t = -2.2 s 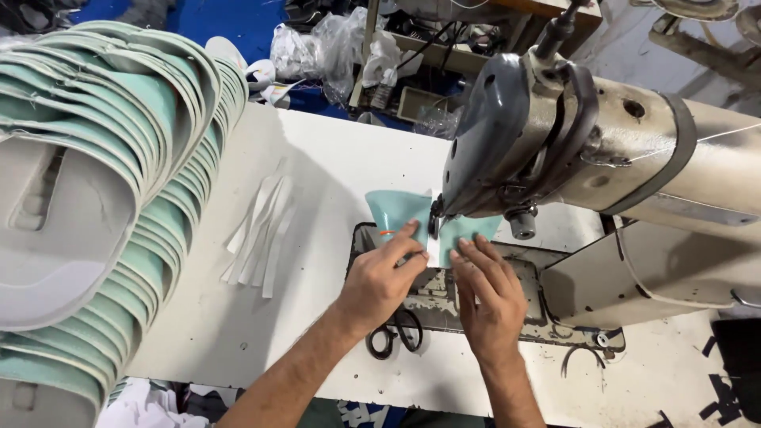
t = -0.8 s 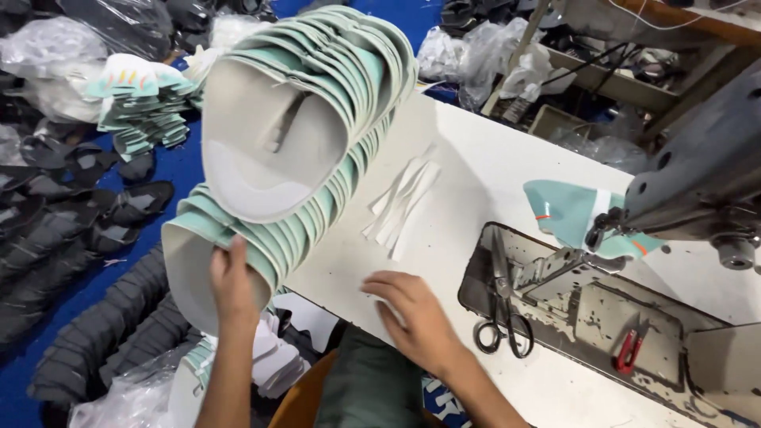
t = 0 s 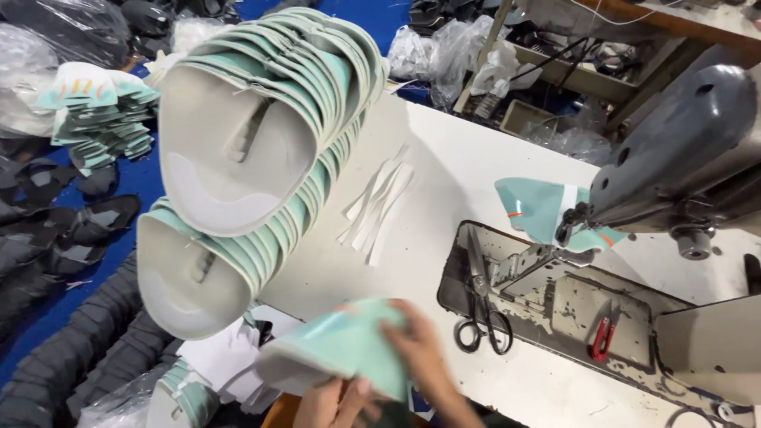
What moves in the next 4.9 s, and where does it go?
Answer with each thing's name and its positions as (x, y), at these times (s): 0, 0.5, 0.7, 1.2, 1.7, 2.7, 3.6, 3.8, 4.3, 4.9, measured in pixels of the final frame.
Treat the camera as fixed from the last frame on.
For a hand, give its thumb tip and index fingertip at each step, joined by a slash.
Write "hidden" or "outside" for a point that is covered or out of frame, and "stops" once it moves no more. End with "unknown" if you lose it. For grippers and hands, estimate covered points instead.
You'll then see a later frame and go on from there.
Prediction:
mint green shoe upper: (339, 351) (489, 393) (496, 399) (537, 419) (534, 426) (528, 417) (561, 307) (557, 302) (557, 292) (554, 280)
white fabric strip: hidden hidden (410, 186) (500, 386) (513, 418) (517, 418) (545, 301) (544, 295) (542, 277) (547, 270)
left hand: (357, 374)/(349, 350) (388, 169)/(380, 165) (412, 214)/(410, 204) (512, 372)/(511, 376) (514, 400)/(505, 402) (533, 392)/(510, 366) (562, 256)/(558, 263) (557, 251)/(559, 256) (557, 237)/(555, 242) (561, 249)/(546, 227)
right hand: (387, 327)/(393, 306) (527, 384)/(523, 363) (521, 385)/(523, 363) (537, 386)/(526, 377) (531, 402)/(522, 394) (526, 405)/(523, 405) (582, 292)/(579, 258) (577, 288)/(572, 254) (582, 270)/(580, 245) (588, 254)/(589, 234)

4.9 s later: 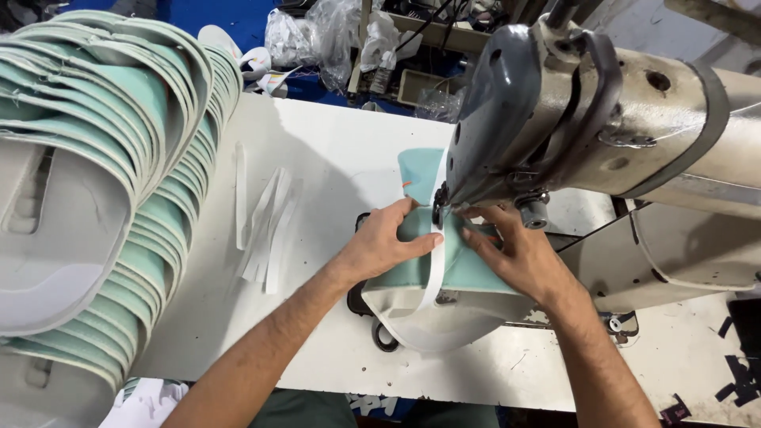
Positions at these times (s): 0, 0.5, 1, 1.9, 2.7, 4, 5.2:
mint green shoe upper: (426, 174) (426, 174) (410, 176) (350, 222) (346, 219) hidden hidden
mint green shoe upper: (442, 271) (437, 263) (453, 275) (468, 253) (469, 252) (426, 213) (445, 189)
white fabric strip: (436, 262) (436, 255) (462, 246) (465, 221) (461, 219) (436, 216) (458, 183)
large black-handled scissors: (380, 314) (380, 314) (380, 314) (380, 314) (412, 332) (390, 306) (390, 306)
left hand: (440, 241)/(427, 218) (437, 238)/(431, 200) (438, 241)/(422, 213) (447, 259)/(434, 233) (337, 247)/(323, 230) (422, 247)/(426, 249) (157, 374)/(125, 387)
right hand: (468, 236)/(466, 214) (491, 234)/(498, 214) (481, 242)/(503, 204) (451, 354)/(454, 344) (404, 360)/(416, 338) (462, 276)/(444, 250) (362, 338)/(354, 310)

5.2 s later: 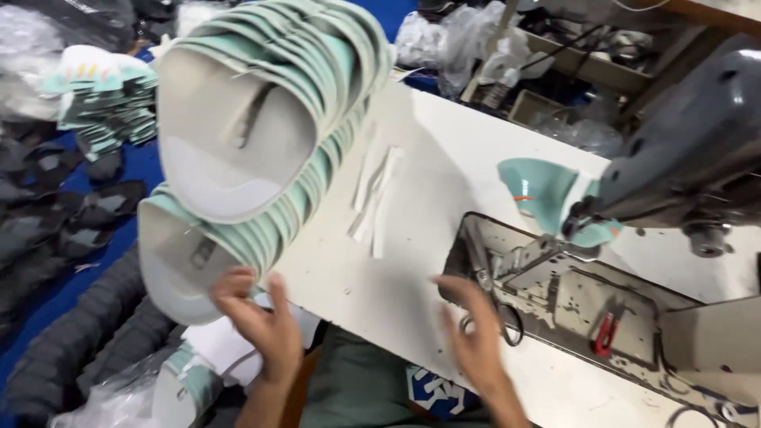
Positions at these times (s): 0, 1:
mint green shoe upper: (194, 264) (447, 342)
left hand: (285, 275)/(262, 276) (385, 239)/(372, 248)
right hand: (445, 308)/(445, 280) (508, 340)/(509, 321)

